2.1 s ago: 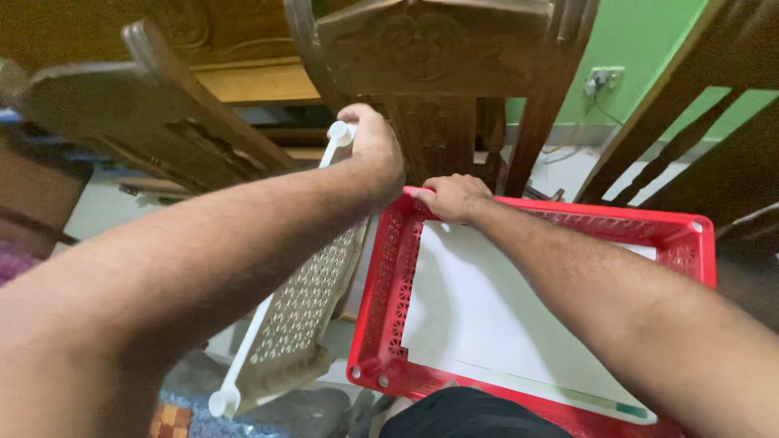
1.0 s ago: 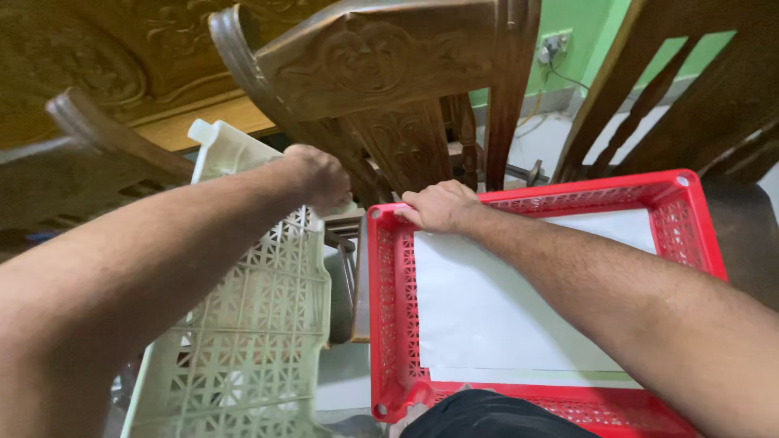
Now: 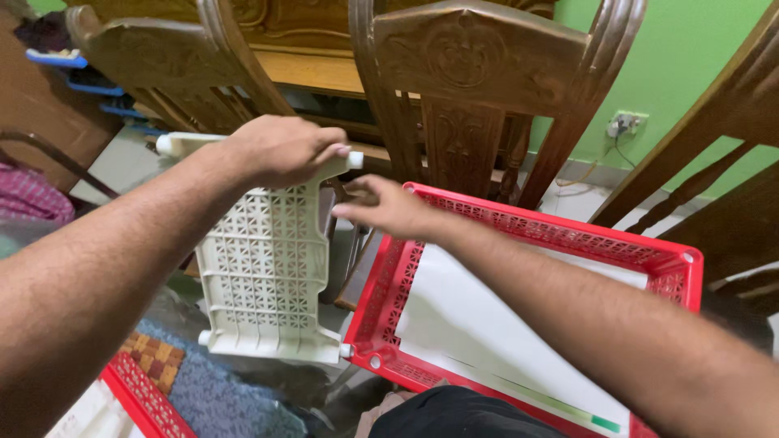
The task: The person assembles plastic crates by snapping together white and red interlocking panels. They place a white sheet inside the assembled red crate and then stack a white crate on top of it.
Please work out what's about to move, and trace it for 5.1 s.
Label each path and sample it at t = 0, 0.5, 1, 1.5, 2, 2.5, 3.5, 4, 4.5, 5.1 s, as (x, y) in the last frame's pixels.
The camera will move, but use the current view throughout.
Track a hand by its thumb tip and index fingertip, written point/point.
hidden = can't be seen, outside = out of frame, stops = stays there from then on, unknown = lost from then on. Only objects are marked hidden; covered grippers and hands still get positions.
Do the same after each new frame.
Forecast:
white perforated plastic panel: (265, 249) (277, 257) (231, 327) outside outside (130, 431) (31, 424) outside outside hidden
red and white crate rack lined with a white sheet: (517, 316) (517, 316) (517, 316) (517, 316) (517, 316) (517, 316) (517, 316) (517, 316) (517, 316) (468, 265)
red basket holding white panels: (110, 408) (110, 408) (110, 408) (110, 408) (110, 408) outside (25, 436) (169, 394) stops
left hand: (346, 152)/(332, 153) (347, 154)/(334, 93) (153, 371)/(168, 377) outside outside outside outside outside (277, 420)/(295, 413) (397, 354)/(387, 343)
right hand: (337, 211)/(342, 189) (328, 235)/(324, 232) (264, 270)/(261, 281) outside/(176, 419) (215, 408)/(216, 368) (236, 384)/(258, 367) (198, 342)/(208, 327) (232, 378)/(253, 360) (393, 371)/(407, 353) (519, 374)/(522, 370)

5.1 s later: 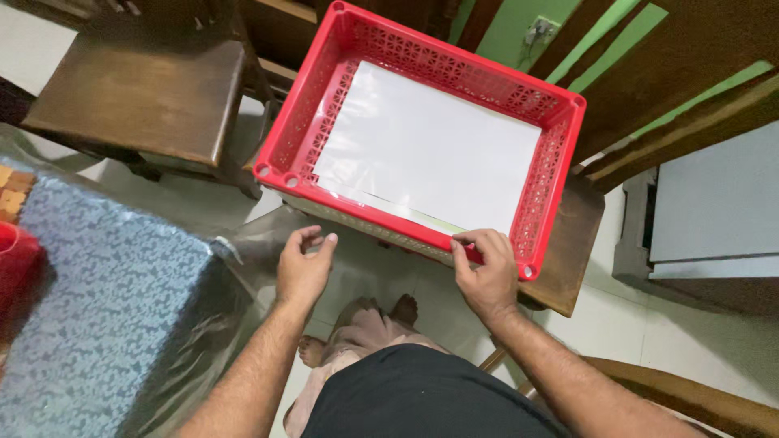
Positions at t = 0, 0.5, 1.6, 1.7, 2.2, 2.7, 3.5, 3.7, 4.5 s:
red and white crate rack lined with a white sheet: (424, 144) (428, 139) (469, 137) (470, 134) (477, 130) (467, 123) (471, 129) (478, 134) (464, 127)
left hand: (331, 235)/(317, 230) (287, 172)/(244, 176) (349, 157)/(335, 164) (356, 159)/(339, 167) (363, 196)/(367, 138) (378, 184)/(373, 136) (375, 188)/(364, 156) (373, 190)/(356, 158) (373, 117)/(332, 88)
right hand: (457, 243)/(459, 240) (530, 212)/(547, 204) (461, 183)/(472, 170) (389, 198)/(403, 174) (365, 181)/(382, 164) (367, 176)/(359, 118) (364, 185)/(358, 150) (367, 181)/(370, 148) (350, 87)/(358, 73)

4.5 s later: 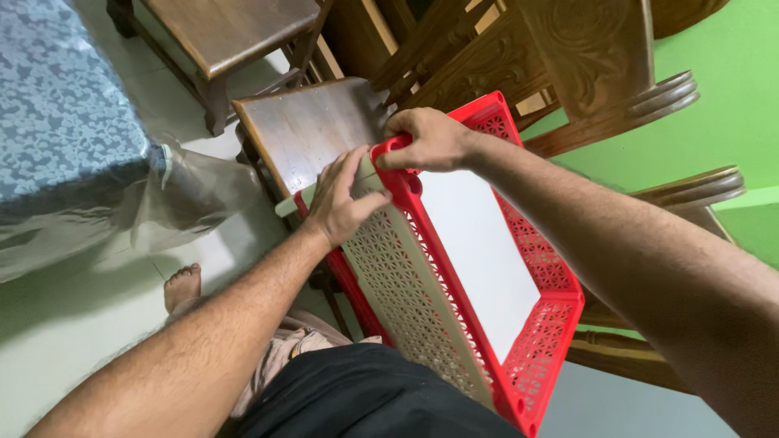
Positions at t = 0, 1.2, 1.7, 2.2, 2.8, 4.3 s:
red and white crate rack lined with a white sheet: (450, 262) (437, 265) (435, 264) (420, 256) (418, 245) (467, 323)
left hand: (385, 196)/(367, 145) (292, 218)/(303, 238) (328, 245)/(305, 239) (327, 217)/(322, 220) (343, 230)/(343, 230) (470, 204)/(480, 184)
right hand: (388, 164)/(398, 154) (373, 161)/(394, 161) (366, 150)/(393, 158) (331, 249)/(355, 221) (335, 273)/(354, 238) (449, 418)/outside

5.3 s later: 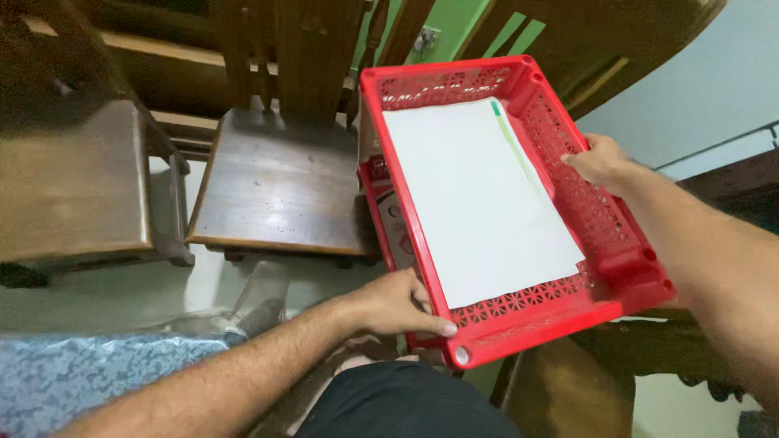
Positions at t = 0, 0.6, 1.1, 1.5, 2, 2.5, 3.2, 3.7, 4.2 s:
red and white crate rack lined with a white sheet: (499, 207) (419, 188) (406, 186) (423, 187) (396, 181) (387, 195) (387, 170) (388, 179) (390, 163)
left hand: (441, 333)/(425, 321) (438, 289)/(449, 301) (451, 273)/(457, 282) (412, 287)/(405, 290) (284, 220)/(279, 205) (298, 215)/(294, 208) (293, 208)/(308, 203) (294, 215)/(305, 210) (305, 215)/(313, 209)
right hand: (562, 158)/(568, 150) (469, 97)/(463, 79) (439, 111)/(443, 75) (318, 206)/(316, 182) (269, 228)/(292, 225) (278, 224)/(306, 222) (291, 221)/(310, 217) (296, 230)/(315, 228) (287, 224)/(309, 223)

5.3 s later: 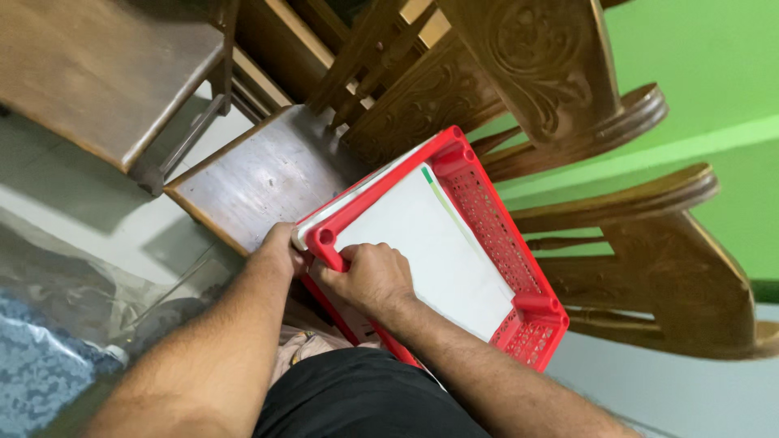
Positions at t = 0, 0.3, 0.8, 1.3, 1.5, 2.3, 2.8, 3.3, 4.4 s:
red and white crate rack lined with a white sheet: (428, 262) (443, 268) (480, 282) (477, 276) (457, 259) (474, 283) (449, 282) (455, 292) (466, 292)
left hand: (296, 227)/(308, 228) (307, 214)/(317, 232) (366, 234)/(365, 254) (325, 235)/(315, 259) (391, 224)/(361, 197) (485, 385)/(507, 367) (479, 407)/(482, 370) (495, 413)/(490, 383) (507, 402)/(528, 375)
right hand: (322, 272)/(340, 271) (424, 285)/(437, 269) (502, 377)/(518, 394) (516, 345)/(513, 345) (531, 349)/(511, 341) (471, 335)/(452, 319) (420, 331)/(411, 317) (435, 339)/(426, 328) (476, 348)/(459, 341)

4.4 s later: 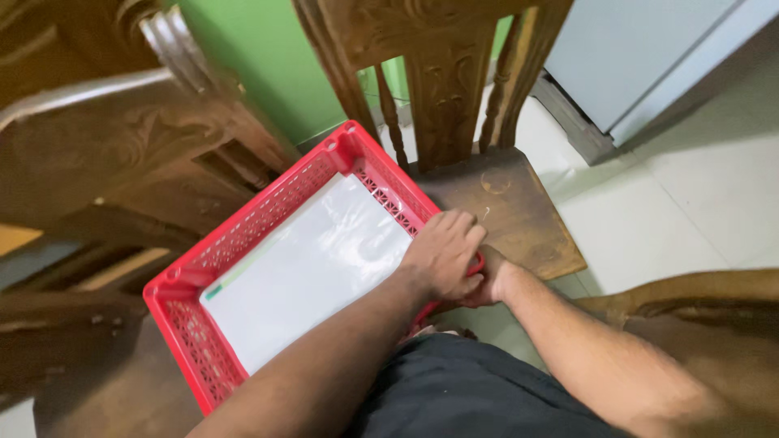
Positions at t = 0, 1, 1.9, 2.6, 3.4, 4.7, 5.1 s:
red and white crate rack lined with a white sheet: (310, 274) (295, 264) (321, 260) (329, 287) (324, 290) (322, 281) (328, 277)
left hand: (476, 279)/(474, 233) (214, 365)/(198, 368) (212, 271)/(215, 254) (263, 253)/(255, 238) (251, 248)/(254, 241) (234, 248)/(231, 230) (231, 243)/(233, 228)
right hand: (455, 243)/(437, 256) (430, 231)/(432, 216) (274, 232)/(265, 213) (203, 263)/(228, 228) (231, 262)/(235, 241) (220, 228)/(249, 231) (233, 224)/(258, 226)

